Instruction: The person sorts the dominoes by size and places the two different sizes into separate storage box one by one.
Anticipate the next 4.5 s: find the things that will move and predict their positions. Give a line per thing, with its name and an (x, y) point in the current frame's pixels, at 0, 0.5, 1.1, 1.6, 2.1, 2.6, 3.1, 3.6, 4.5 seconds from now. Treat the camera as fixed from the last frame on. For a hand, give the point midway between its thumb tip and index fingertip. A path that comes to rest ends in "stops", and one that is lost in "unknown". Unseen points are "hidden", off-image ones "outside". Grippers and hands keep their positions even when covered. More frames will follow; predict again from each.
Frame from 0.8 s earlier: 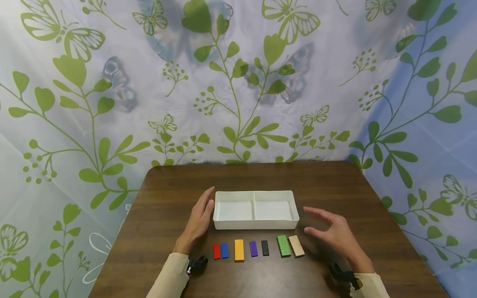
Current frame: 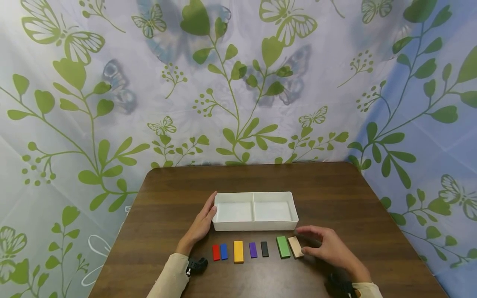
large natural wood domino: (295, 247) (295, 247) (296, 249) (296, 247) (298, 242) (297, 234) (294, 222) (285, 214) (269, 206)
right hand: (302, 242) (296, 245) (297, 247) (298, 248) (301, 243) (302, 235) (299, 224) (289, 215) (273, 207)

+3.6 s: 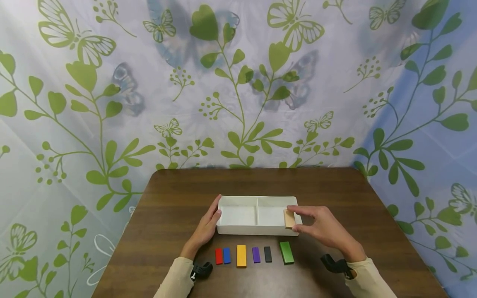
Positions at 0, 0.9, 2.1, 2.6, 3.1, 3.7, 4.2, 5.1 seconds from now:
large natural wood domino: (289, 219) (273, 210) (263, 211) (263, 214) stops
right hand: (294, 219) (277, 211) (265, 212) (264, 214) (263, 217) (264, 212) (274, 211) (293, 231)

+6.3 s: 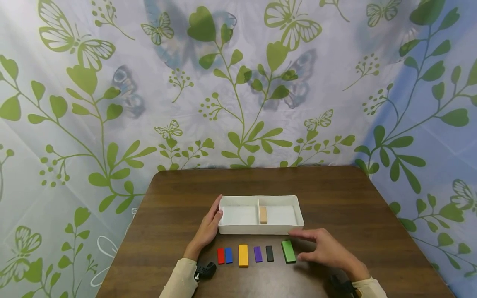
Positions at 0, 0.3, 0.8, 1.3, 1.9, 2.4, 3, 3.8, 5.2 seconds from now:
large green domino: (288, 252) (288, 252) (288, 252) (288, 250) (289, 247) (290, 243) (291, 229) (284, 216) (274, 212)
right hand: (296, 246) (294, 249) (291, 251) (290, 250) (293, 247) (294, 244) (294, 230) (287, 217) (276, 211)

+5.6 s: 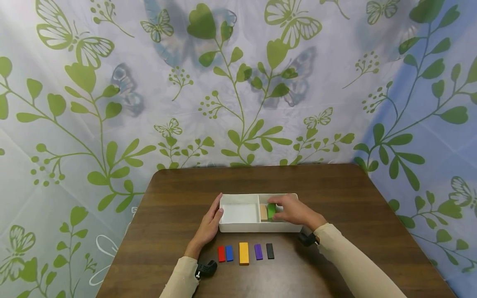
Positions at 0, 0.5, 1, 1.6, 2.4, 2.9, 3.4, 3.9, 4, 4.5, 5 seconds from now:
right hand: (273, 212) (272, 214) (272, 214) (272, 210) (270, 213) (268, 220) (265, 229) (262, 239) (261, 240) (256, 249) (250, 252)

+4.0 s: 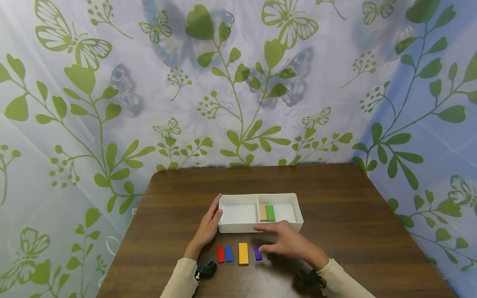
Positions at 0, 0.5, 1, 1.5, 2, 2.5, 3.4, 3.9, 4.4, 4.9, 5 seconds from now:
large yellow domino: (243, 253) (243, 253) (243, 253) (241, 249) (241, 248) (241, 249) (251, 236) (261, 226) (271, 216) (279, 209) (278, 209)
right hand: (259, 240) (255, 249) (249, 251) (245, 250) (245, 249) (244, 249) (254, 237) (265, 226) (277, 217) (283, 210) (283, 209)

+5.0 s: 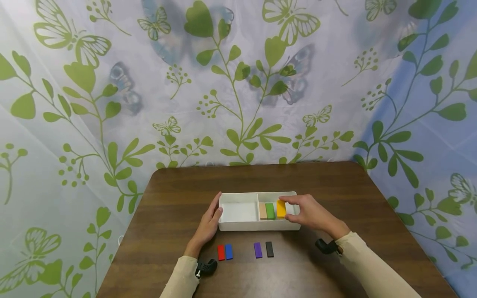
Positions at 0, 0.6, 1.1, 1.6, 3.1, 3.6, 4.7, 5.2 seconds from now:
left hand: (224, 201) (225, 201) (225, 201) (225, 201) (215, 209) (223, 240) (225, 253) (225, 253)
right hand: (286, 209) (283, 209) (281, 211) (280, 212) (305, 194) (301, 194) stops

